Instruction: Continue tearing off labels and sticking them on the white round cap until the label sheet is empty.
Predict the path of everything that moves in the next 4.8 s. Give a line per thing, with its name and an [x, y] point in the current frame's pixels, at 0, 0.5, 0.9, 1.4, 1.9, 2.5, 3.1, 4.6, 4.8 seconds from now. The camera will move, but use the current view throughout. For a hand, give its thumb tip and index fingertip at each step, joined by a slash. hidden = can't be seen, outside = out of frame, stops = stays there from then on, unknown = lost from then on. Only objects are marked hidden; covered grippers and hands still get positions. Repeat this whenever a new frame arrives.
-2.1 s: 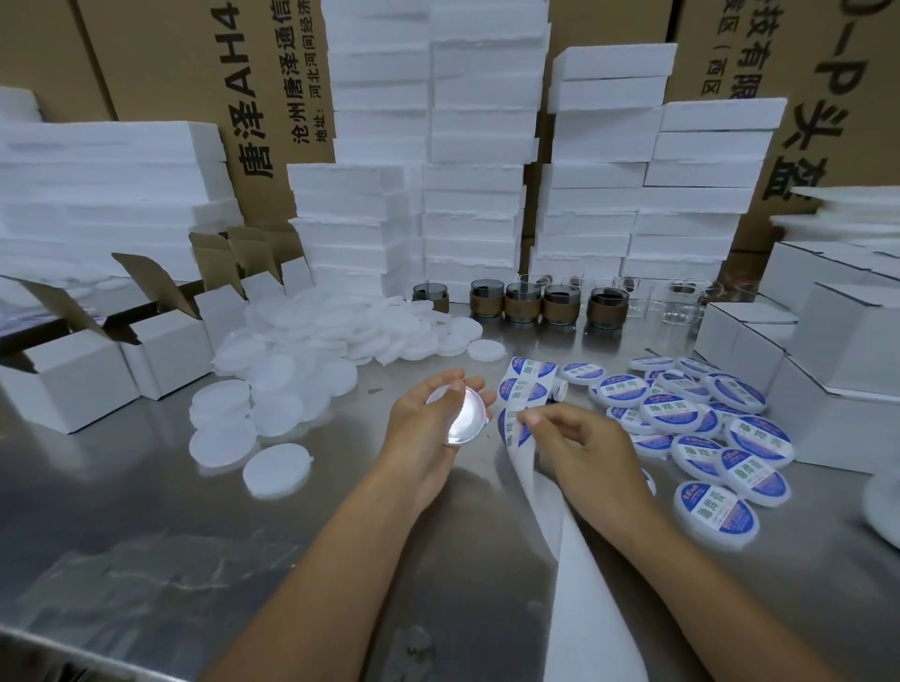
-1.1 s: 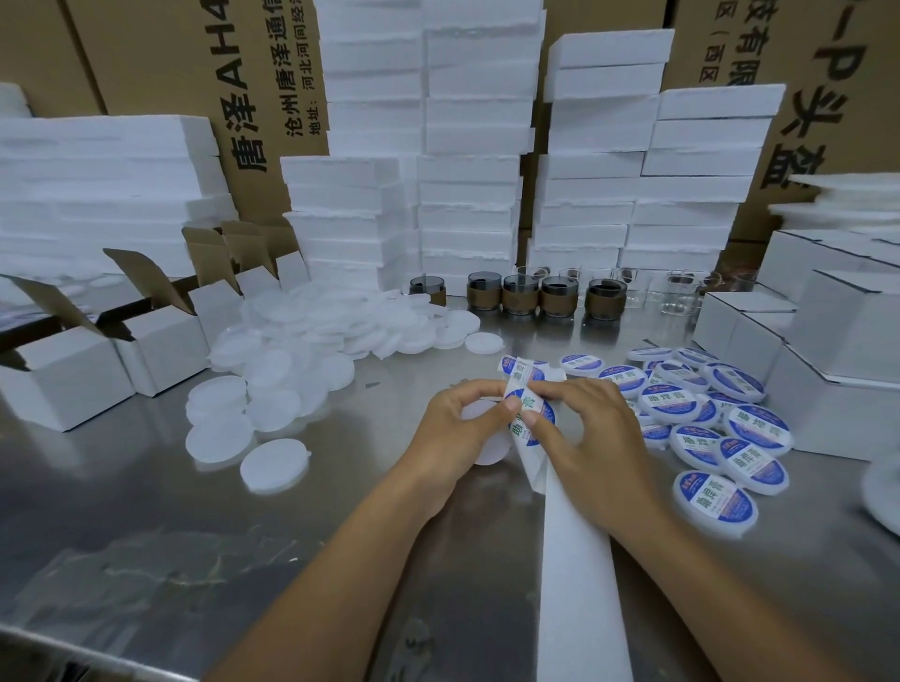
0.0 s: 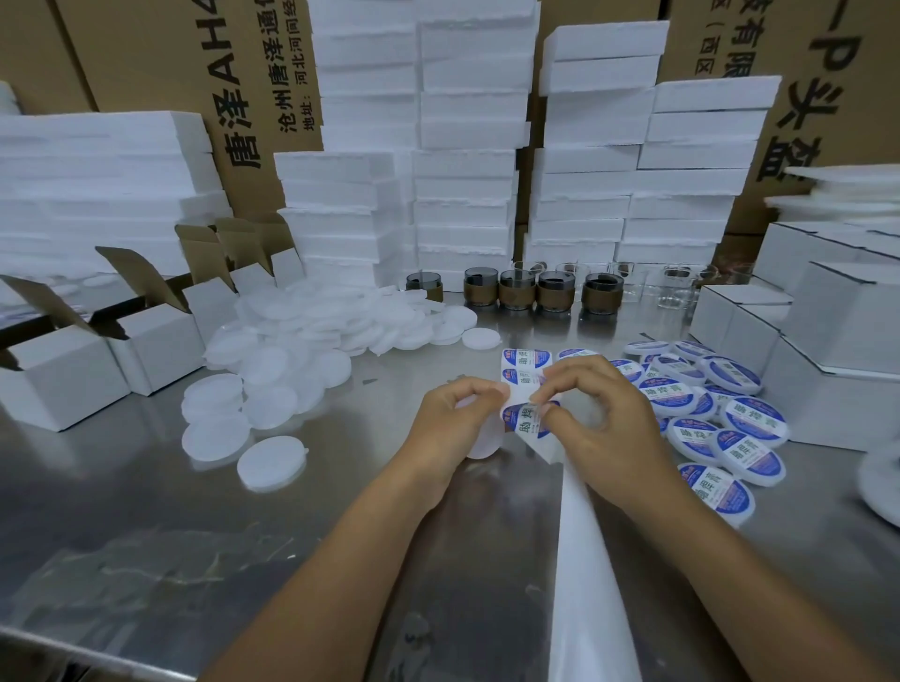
white round cap: [481, 426] [460, 411] [478, 394] [504, 409] [512, 411] [516, 413] [521, 415] [509, 402] [525, 385]
round blue and white label: [527, 418] [558, 372] [517, 391] [509, 403] [513, 410] [517, 411] [521, 415] [509, 402] [525, 385]
round blue and white label: [522, 380] [514, 406] hidden hidden hidden hidden hidden hidden hidden
left hand: [507, 387]/[517, 398] [486, 370]/[483, 380] [452, 334]/[495, 355] [469, 343]/[525, 370] [503, 380]/[541, 371] [508, 424]/[548, 375] [535, 419]/[550, 371] [514, 374]/[531, 362] [517, 384]/[530, 384]
right hand: [539, 406]/[533, 404] [579, 372]/[585, 372] [542, 386]/[530, 378] [511, 400]/[519, 383] [515, 401]/[526, 389] [517, 404]/[531, 395] [538, 391]/[535, 393] [507, 404]/[501, 406] [533, 381]/[544, 377]

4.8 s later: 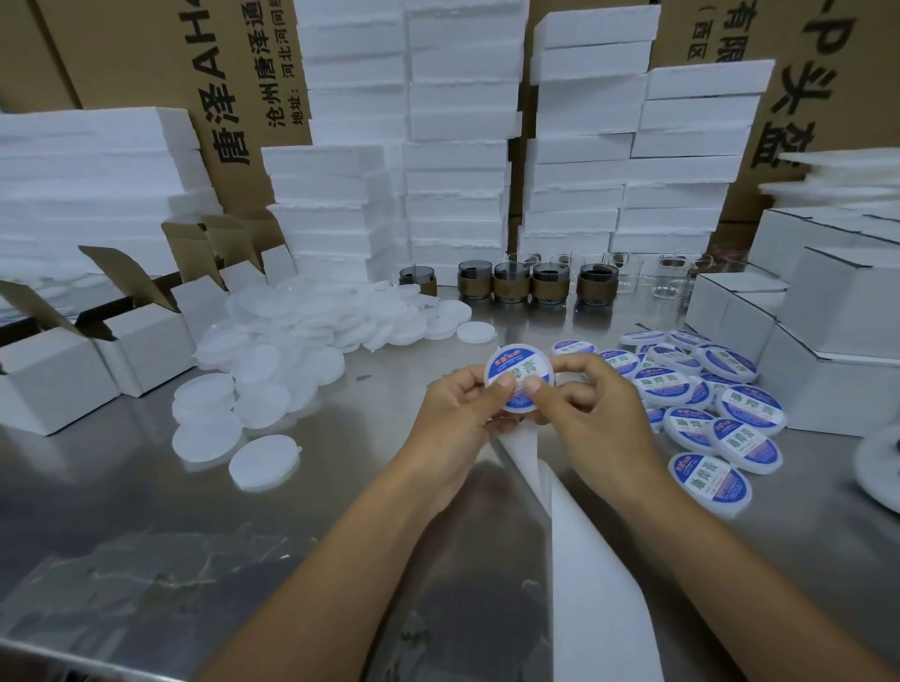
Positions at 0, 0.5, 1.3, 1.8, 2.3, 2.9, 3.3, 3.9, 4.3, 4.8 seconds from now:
white round cap: [519, 378] [528, 389] [519, 378] [526, 376] [562, 357] [697, 391] hidden hidden hidden hidden
white round cap: [264, 461] [264, 461] [264, 461] [264, 461] [264, 461] [264, 461] [264, 461] [275, 453] [344, 436] [512, 387]
round blue and white label: [519, 378] [528, 387] [519, 378] [526, 376] [562, 355] [697, 388] hidden hidden hidden hidden
left hand: [511, 377]/[525, 376] [541, 405]/[535, 380] [527, 393]/[518, 369] [513, 382]/[519, 373] [494, 381]/[504, 363] [490, 385]/[502, 368] [464, 389]/[479, 374] [300, 432]/[288, 419] [376, 428]/[371, 399] [518, 371]/[518, 335]
right hand: [527, 374]/[538, 369] [545, 362]/[548, 372] [535, 376]/[536, 359] [538, 375]/[541, 355] [577, 355]/[582, 338] [685, 373]/[705, 359] [567, 405]/[558, 400] [566, 408]/[557, 402] [561, 408]/[554, 406] [530, 389]/[533, 376]

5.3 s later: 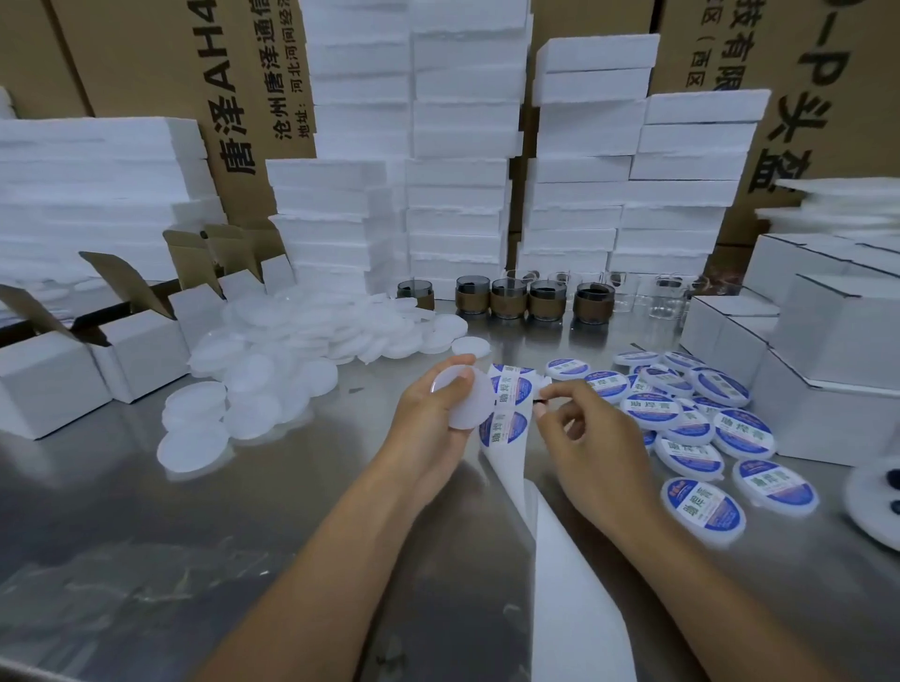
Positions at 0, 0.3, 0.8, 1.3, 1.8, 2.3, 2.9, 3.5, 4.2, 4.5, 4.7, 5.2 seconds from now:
white round cap: [463, 397] [457, 402] [484, 432] [487, 431] [488, 430] [478, 434] [478, 429] [444, 391] [504, 416] [507, 420] stops
round blue and white label: [503, 427] [500, 430] [529, 421] [527, 427] [533, 424] [528, 433] [541, 428] [540, 385] [507, 413] stops
round blue and white label: [509, 389] [507, 392] [530, 379] [521, 384] [520, 386] [520, 388] [517, 398] [506, 434] stops
long white label backing strip: [544, 523] [544, 525] [574, 528] [567, 528] [573, 529] [584, 533] [589, 535] [559, 561] stops
left hand: [468, 371]/[479, 359] [464, 378]/[470, 362] [513, 400]/[516, 404] [506, 405]/[521, 390] [511, 400]/[521, 386] [504, 393]/[513, 404] [509, 398]/[512, 406] [422, 328]/[449, 348] [472, 348]/[526, 372] [503, 362]/[535, 370] [530, 384]/[537, 369] [526, 387]/[537, 370]
right hand: [538, 400]/[533, 390] [531, 393]/[506, 405] [544, 396]/[542, 384] [529, 398]/[529, 381] [530, 396]/[531, 385] [523, 412]/[524, 411] [552, 401]/[545, 411] [565, 381]/[562, 377] [513, 401]/[524, 397] [514, 399]/[528, 397] [516, 396]/[530, 397] [519, 392]/[529, 397]

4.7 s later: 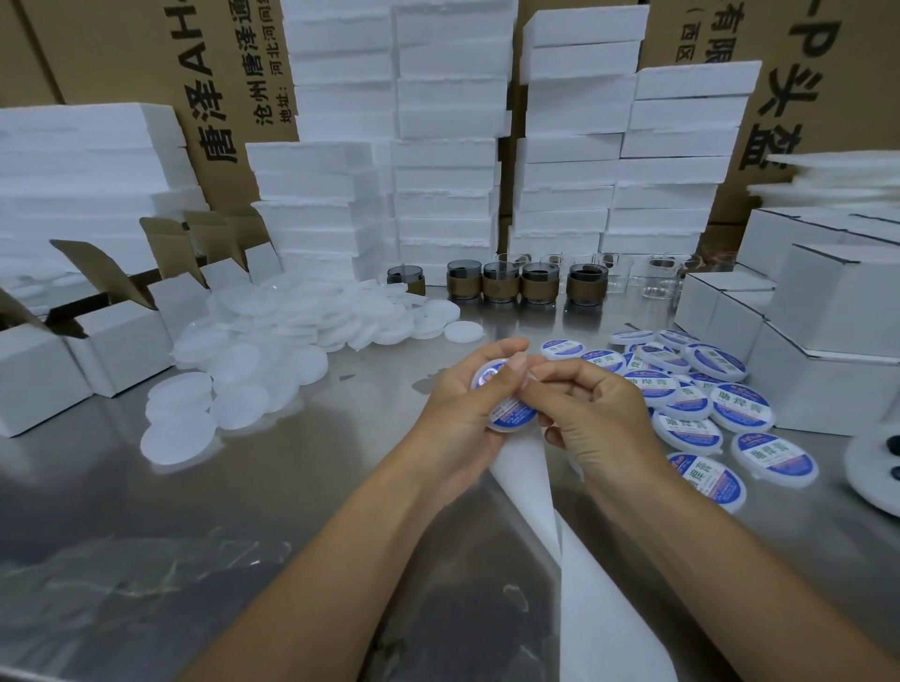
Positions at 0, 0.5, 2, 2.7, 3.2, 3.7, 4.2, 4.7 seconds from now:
white round cap: [503, 395] [505, 396] [524, 379] [528, 362] [527, 362] [523, 358] [539, 350] [669, 367]
round blue and white label: [503, 395] [505, 396] [524, 379] [528, 362] [527, 362] [523, 358] [539, 350] [669, 364]
left hand: [524, 361]/[531, 346] [520, 364]/[531, 347] [517, 359]/[543, 358] [527, 370]/[529, 359] [538, 386]/[529, 357] [512, 357]/[522, 355] [503, 350]/[505, 342] [471, 361]/[478, 360]
right hand: [511, 374]/[524, 374] [513, 369]/[523, 375] [536, 352]/[526, 368] [534, 356]/[532, 359] [545, 347]/[544, 355] [527, 363]/[536, 340] [551, 353]/[560, 337] [672, 359]/[695, 349]

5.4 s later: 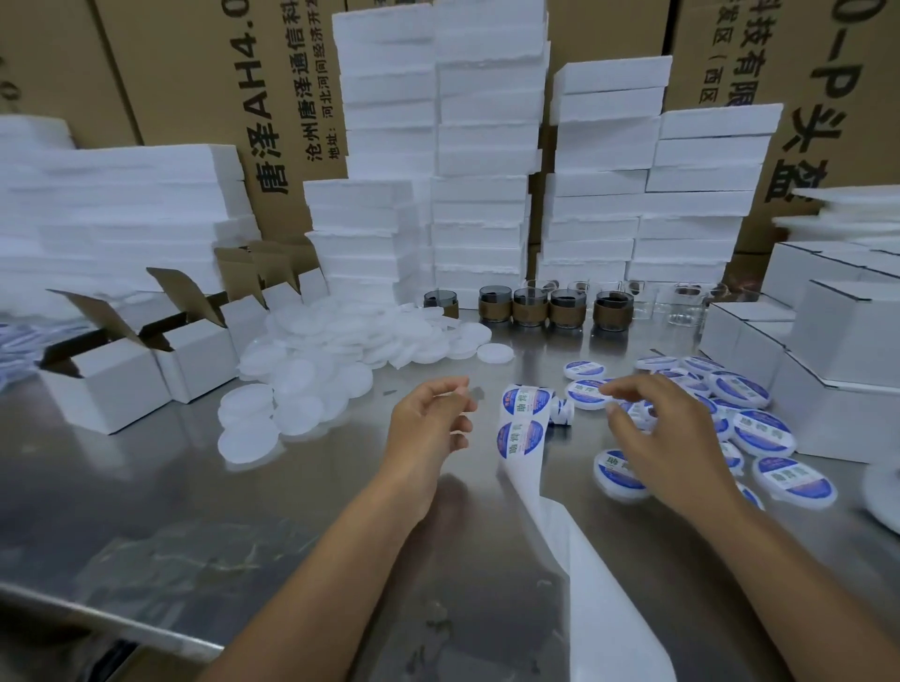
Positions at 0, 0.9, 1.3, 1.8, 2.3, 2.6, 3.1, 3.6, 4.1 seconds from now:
white round cap: [249, 442] [255, 438] [300, 413] [496, 399] [524, 406] [493, 392] [492, 422] stops
round blue and white label: [520, 437] [520, 437] [520, 437] [520, 437] [520, 437] [520, 437] [545, 429] stops
long white label backing strip: [562, 539] [562, 539] [562, 539] [562, 539] [562, 539] [562, 539] [575, 547] [576, 543] [590, 543]
left hand: [462, 392]/[468, 382] [278, 428]/[279, 400] [320, 431]/[316, 386] [492, 377]/[498, 356] [532, 386]/[549, 370] [493, 377]/[507, 354] [511, 394]/[519, 390] [522, 397]/[518, 385] [523, 397]/[513, 382]
right hand: [608, 406]/[594, 393] [592, 412]/[579, 403] [588, 414]/[576, 405] [554, 419]/[539, 405] [533, 407]/[529, 383] [544, 401]/[555, 376] [555, 399]/[567, 384] [525, 422]/[535, 388] [531, 420]/[531, 397]

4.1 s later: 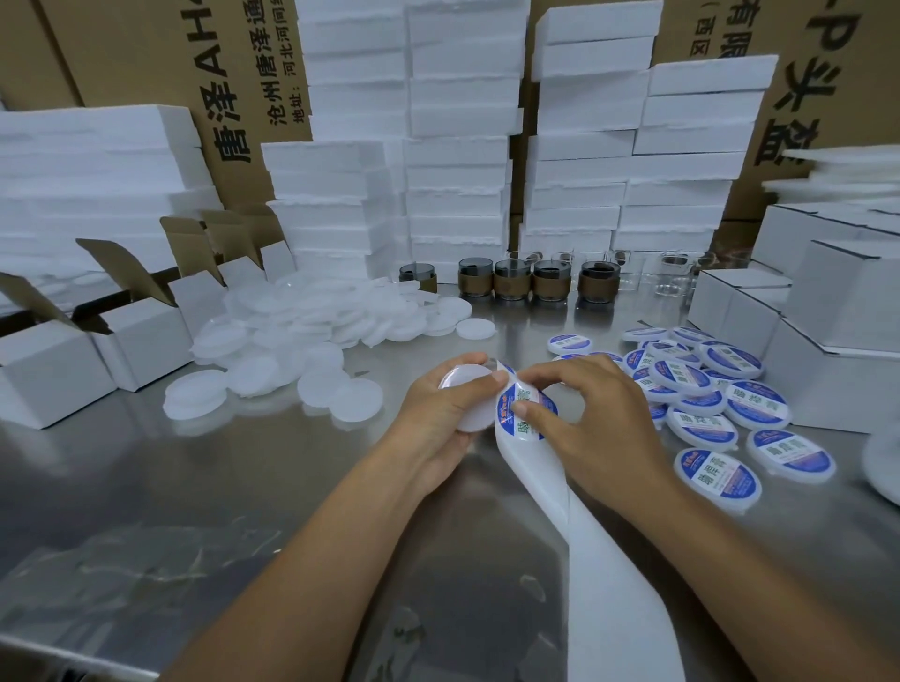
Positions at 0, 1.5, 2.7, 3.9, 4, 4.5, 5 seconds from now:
white round cap: [470, 398] [441, 386] [498, 382] [504, 387] [504, 387] [513, 391] [516, 391]
round blue and white label: [526, 412] [559, 368] [498, 382] [502, 387] [502, 388] [511, 392] [514, 390]
long white label backing strip: [579, 534] [546, 542] [567, 559] stops
left hand: [505, 374]/[494, 357] [480, 357]/[455, 359] [462, 319]/[518, 347] [522, 371]/[525, 348] [522, 369]/[525, 347] [522, 364]/[546, 350] [517, 350]/[552, 345]
right hand: [514, 399]/[514, 374] [581, 361]/[584, 368] [514, 377]/[525, 376] [516, 381]/[530, 384] [516, 380]/[530, 386] [524, 370]/[552, 374] [517, 362]/[515, 369]

